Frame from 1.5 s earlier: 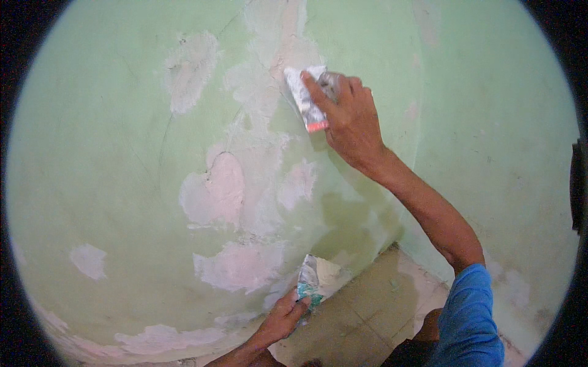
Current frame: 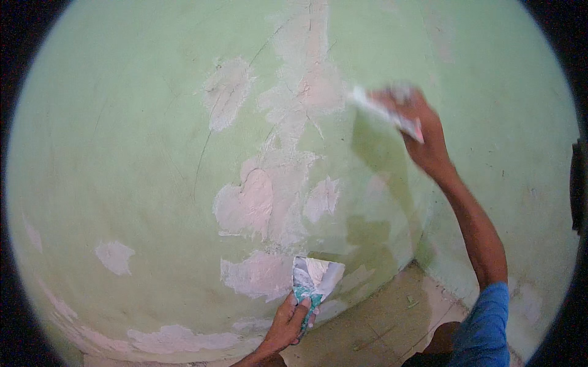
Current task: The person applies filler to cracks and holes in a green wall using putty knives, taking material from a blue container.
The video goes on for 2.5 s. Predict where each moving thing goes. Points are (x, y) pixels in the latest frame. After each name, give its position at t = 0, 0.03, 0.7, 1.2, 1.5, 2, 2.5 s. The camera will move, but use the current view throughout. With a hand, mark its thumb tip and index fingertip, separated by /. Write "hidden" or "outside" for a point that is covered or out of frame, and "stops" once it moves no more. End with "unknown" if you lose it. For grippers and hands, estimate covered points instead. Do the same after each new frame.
putty knife with red-marked white blade: (390, 110) (386, 88) (370, 98) (338, 37) (310, 103) (350, 30) (330, 57)
right hand: (391, 125)/(377, 101) (387, 97)/(374, 71) (386, 103)/(368, 77) (350, 51)/(335, 32) (326, 121)/(310, 88) (357, 44)/(355, 32) (342, 69)/(323, 48)

